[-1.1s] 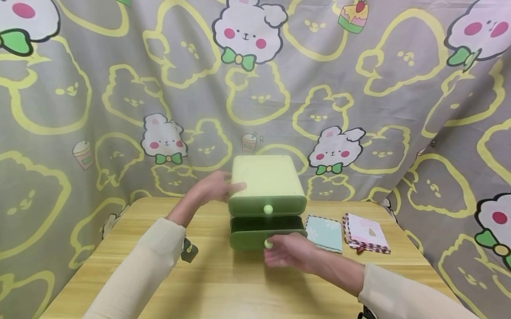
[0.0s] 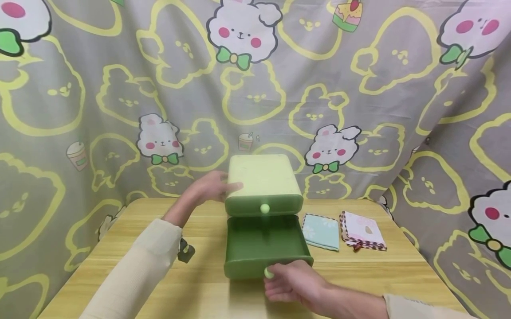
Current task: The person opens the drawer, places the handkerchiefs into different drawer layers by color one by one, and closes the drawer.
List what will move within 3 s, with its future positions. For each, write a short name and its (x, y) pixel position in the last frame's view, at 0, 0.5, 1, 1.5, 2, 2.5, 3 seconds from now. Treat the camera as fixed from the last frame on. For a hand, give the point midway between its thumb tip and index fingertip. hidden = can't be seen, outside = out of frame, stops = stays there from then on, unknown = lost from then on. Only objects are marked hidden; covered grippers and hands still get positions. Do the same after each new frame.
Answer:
right hand: (267, 279) (268, 287) (270, 290) (278, 298) (286, 244) (309, 186) (343, 180)

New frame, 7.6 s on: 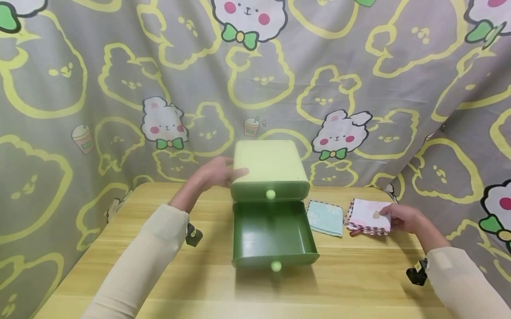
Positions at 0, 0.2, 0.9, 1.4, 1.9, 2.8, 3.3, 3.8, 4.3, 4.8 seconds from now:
pink handkerchief with checkered trim: (370, 217) (369, 216) (370, 209) (361, 204) (352, 205) (326, 213) (308, 213) (301, 212) (298, 220) (293, 224)
right hand: (382, 217) (381, 216) (379, 205) (370, 200) (361, 197) (333, 200) (313, 201) (307, 202) (305, 211) (302, 216)

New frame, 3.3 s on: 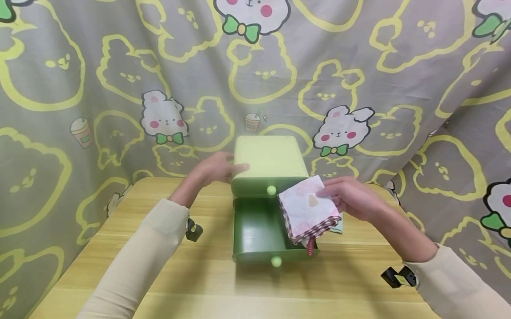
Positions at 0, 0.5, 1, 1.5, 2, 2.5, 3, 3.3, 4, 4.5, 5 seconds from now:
pink handkerchief with checkered trim: (309, 210) (302, 209) (298, 217) (296, 220) (286, 223) (277, 222) (271, 220) stops
right hand: (315, 198) (308, 199) (306, 208) (302, 212) (294, 218) (286, 216) (281, 213) (283, 212) (290, 215) (284, 253) (282, 271)

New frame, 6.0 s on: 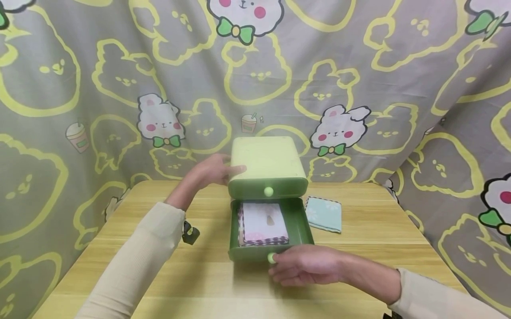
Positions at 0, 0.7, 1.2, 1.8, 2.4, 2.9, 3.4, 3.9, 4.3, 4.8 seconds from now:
green plastic drawer with round knob: (270, 235) (269, 224) (268, 214) (266, 209) stops
right hand: (273, 264) (269, 237) (268, 221) (267, 212) (267, 211) (268, 218) (267, 226) stops

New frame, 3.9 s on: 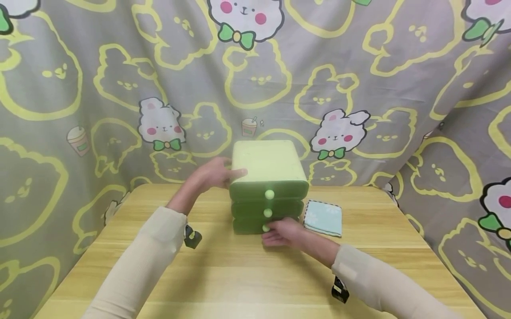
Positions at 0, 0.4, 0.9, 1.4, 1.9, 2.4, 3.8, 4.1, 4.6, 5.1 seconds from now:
green plastic drawer with round knob: (265, 227) (265, 227) (265, 228) (265, 228) (266, 229) (266, 231) (269, 245) (270, 250) stops
right hand: (265, 230) (265, 232) (266, 233) (265, 232) (265, 235) (267, 236) (270, 266) (272, 276) (272, 284) (273, 293)

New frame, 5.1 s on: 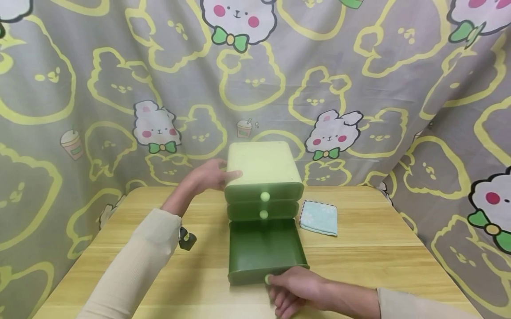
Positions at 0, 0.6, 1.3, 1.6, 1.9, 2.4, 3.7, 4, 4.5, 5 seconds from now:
right hand: (269, 293) (284, 257) (314, 207) (328, 200) (341, 205) (336, 214) (331, 218) (330, 215) (328, 210) (324, 206)

